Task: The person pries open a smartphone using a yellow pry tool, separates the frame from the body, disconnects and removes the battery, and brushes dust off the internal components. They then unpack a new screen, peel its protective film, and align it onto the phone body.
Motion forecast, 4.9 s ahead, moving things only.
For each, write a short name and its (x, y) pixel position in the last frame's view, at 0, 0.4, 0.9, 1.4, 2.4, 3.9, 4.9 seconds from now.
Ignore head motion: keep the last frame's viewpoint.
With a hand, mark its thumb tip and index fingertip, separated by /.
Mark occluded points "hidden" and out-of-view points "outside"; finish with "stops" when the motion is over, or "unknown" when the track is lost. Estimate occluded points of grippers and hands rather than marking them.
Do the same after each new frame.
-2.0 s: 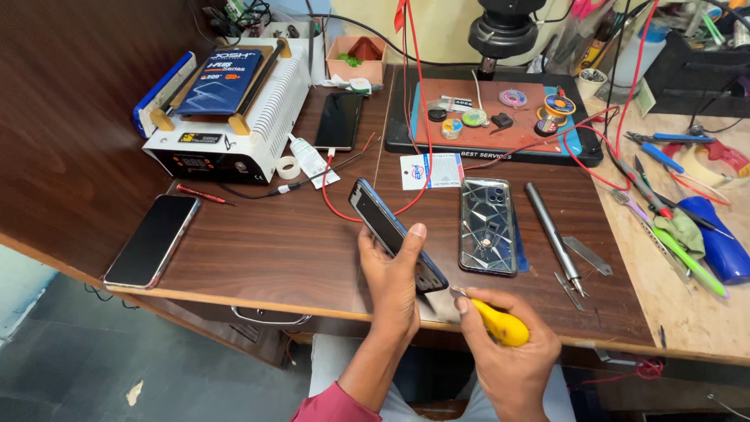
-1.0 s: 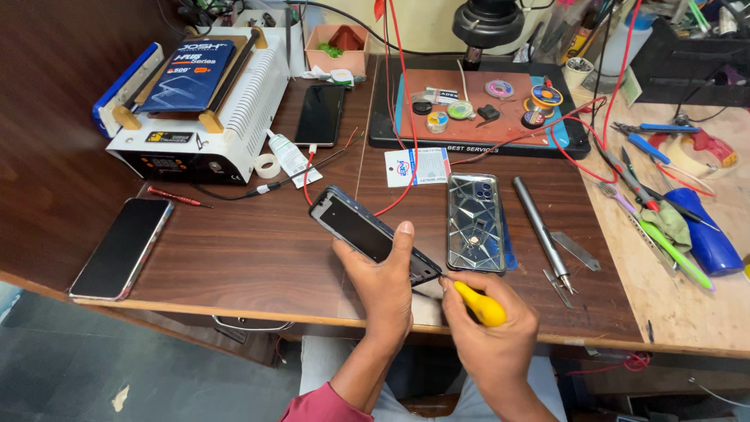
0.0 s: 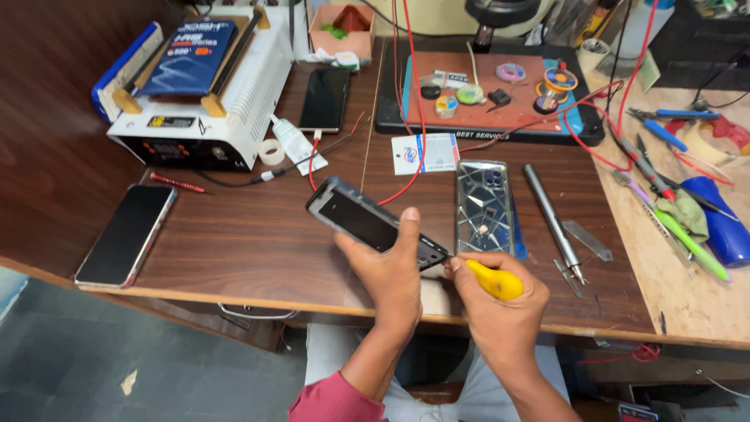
opened smartphone body: (375, 226) (355, 232) (345, 236) (343, 236) (333, 244) stops
yellow pry tool: (492, 279) (460, 287) (446, 284) (444, 282) (431, 306) (432, 293) (430, 306)
dark phone frame: (375, 226) (355, 232) (345, 236) (343, 236) (333, 244) stops
left hand: (410, 217)/(365, 212) (361, 214)/(357, 214) (349, 218)/(349, 213) (345, 221)/(347, 218) (304, 222)/(338, 229) (321, 229)/(353, 241) (300, 220)/(340, 227)
right hand: (457, 263)/(458, 257) (428, 267)/(435, 257) (414, 265)/(421, 256) (416, 265)/(421, 253) (400, 283)/(404, 267) (405, 275)/(409, 264) (400, 282)/(406, 269)

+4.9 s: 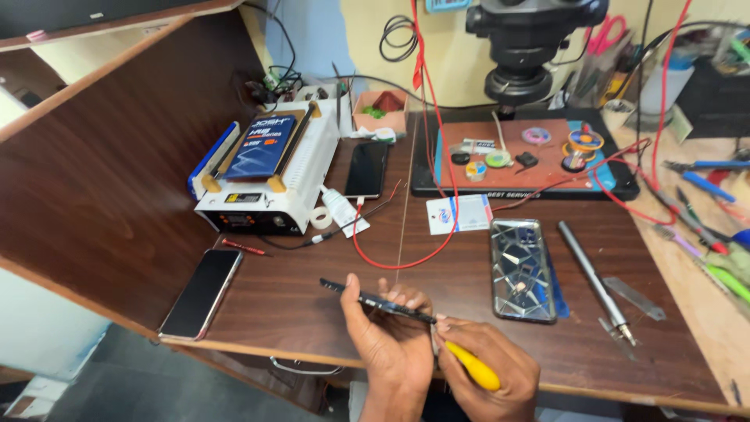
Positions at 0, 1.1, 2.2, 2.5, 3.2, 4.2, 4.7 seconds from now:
opened smartphone body: (379, 302) (386, 297) (412, 287) (414, 287) (419, 289) (432, 302) (434, 306)
yellow pry tool: (471, 365) (482, 357) (512, 354) (511, 356) (499, 348) (508, 324) (509, 317)
dark phone frame: (379, 302) (386, 297) (412, 287) (414, 287) (419, 289) (432, 302) (434, 306)
left hand: (346, 279)/(381, 285) (352, 276)/(395, 266) (418, 297)/(416, 275) (425, 300)/(420, 277) (428, 303)/(423, 277) (441, 318)/(443, 285) (444, 321)/(447, 293)
right hand: (440, 340)/(445, 326) (454, 338)/(457, 328) (479, 345)/(470, 342) (474, 351)/(468, 350) (468, 345)/(459, 345) (478, 318)/(471, 318) (481, 310)/(476, 308)

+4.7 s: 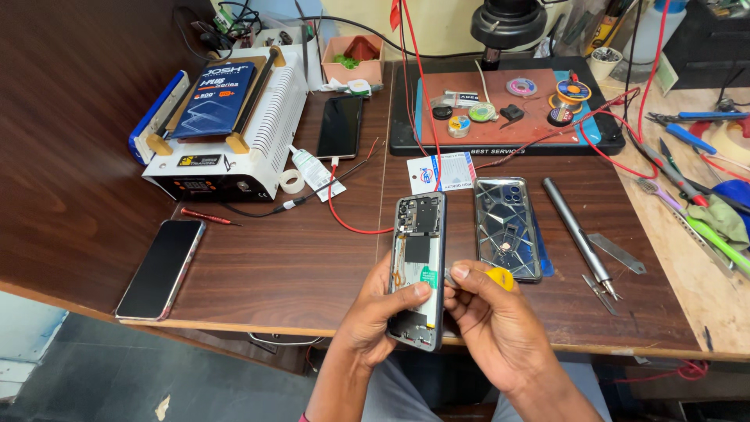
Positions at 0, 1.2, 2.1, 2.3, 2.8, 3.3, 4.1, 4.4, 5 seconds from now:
opened smartphone body: (417, 271) (437, 286) (461, 325) (462, 334) (457, 339) (442, 335) (439, 336) (436, 334) (448, 339)
yellow pry tool: (493, 278) (532, 255) (558, 282) (560, 286) (561, 296) (551, 305) (536, 312) (545, 312) (548, 311)
dark phone frame: (417, 271) (437, 286) (461, 325) (462, 334) (457, 339) (442, 335) (439, 336) (436, 334) (448, 339)
left hand: (428, 286)/(431, 256) (446, 310)/(449, 264) (464, 297)/(459, 274) (468, 306)/(459, 273) (476, 298)/(477, 289) (462, 303)/(471, 297) (451, 310)/(468, 307) (449, 306)/(457, 299) (455, 303)/(469, 299)
right hand: (466, 272)/(460, 270) (500, 245)/(499, 240) (529, 269)/(520, 272) (530, 274)/(523, 277) (533, 289)/(525, 285) (516, 297)/(511, 290) (499, 305)/(489, 297) stops

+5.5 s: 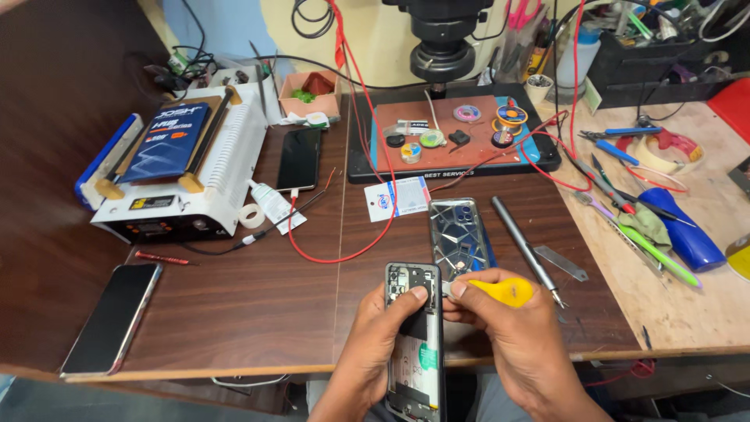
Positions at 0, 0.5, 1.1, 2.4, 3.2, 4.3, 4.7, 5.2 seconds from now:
opened smartphone body: (414, 342) (414, 339) (421, 322) (404, 350) (409, 372) (416, 400) (411, 394) (415, 400)
yellow pry tool: (499, 291) (491, 284) (506, 269) (523, 309) (525, 337) (545, 391) (551, 396) (563, 405)
dark phone frame: (414, 342) (414, 339) (421, 322) (404, 350) (409, 372) (416, 400) (411, 394) (415, 400)
left hand: (418, 292)/(430, 291) (417, 292)/(426, 289) (430, 292)/(433, 285) (440, 328)/(437, 321) (430, 381)/(411, 365) (431, 421)/(401, 389) (427, 410)/(408, 387) (429, 411)/(421, 398)
right hand: (464, 287)/(457, 287) (461, 286)/(456, 285) (475, 266)/(469, 264) (483, 314)/(480, 311) (482, 354)/(480, 355) (493, 411)/(494, 405) (498, 416)/(493, 405) (505, 421)/(503, 410)

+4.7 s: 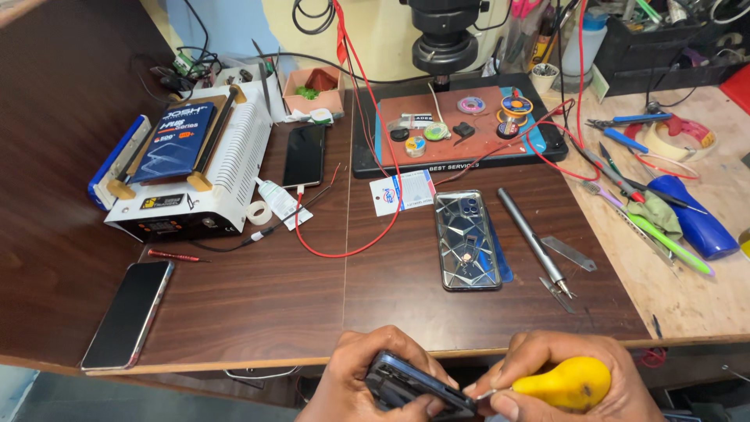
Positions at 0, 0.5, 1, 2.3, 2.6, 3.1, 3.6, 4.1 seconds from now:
opened smartphone body: (420, 384) (423, 391) (424, 401) (419, 353) (431, 332) (419, 315) (408, 316) (406, 322)
yellow pry tool: (559, 384) (570, 393) (568, 397) (550, 284) (602, 262) (604, 271) (581, 271) (581, 271)
dark phone frame: (420, 384) (423, 391) (424, 401) (419, 353) (431, 332) (419, 315) (410, 311) (430, 289)
left hand: (435, 400)/(416, 378) (437, 401)/(428, 388) (434, 411)/(427, 396) (432, 309)/(430, 309) (415, 272)/(425, 276) (372, 264)/(399, 266) (328, 284)/(376, 270) (316, 294)/(386, 272)
right hand: (506, 405)/(502, 395) (514, 410)/(511, 399) outside/(509, 412) (515, 285)/(507, 278) (588, 250)/(595, 238) (583, 260)/(601, 246) (430, 373)/(447, 286) (444, 342)/(462, 282)

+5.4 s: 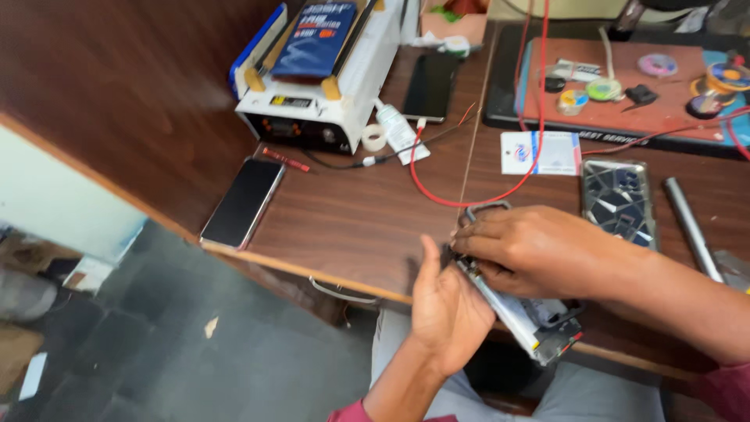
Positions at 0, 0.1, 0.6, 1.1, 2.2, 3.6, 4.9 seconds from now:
yellow pry tool: outside outside outside outside outside (596, 378) (544, 353)
left hand: (421, 235)/(495, 230) (418, 235)/(497, 227) (419, 235)/(495, 229) (419, 237)/(491, 231) (450, 293)/(456, 355) (489, 346)/(467, 287) (498, 340)/(461, 281)
right hand: (482, 273)/(457, 245) (484, 273)/(459, 248) (489, 273)/(460, 246) (482, 270)/(456, 248) (568, 350)/(564, 328) (595, 413)/(609, 364) (540, 384)/(542, 344)

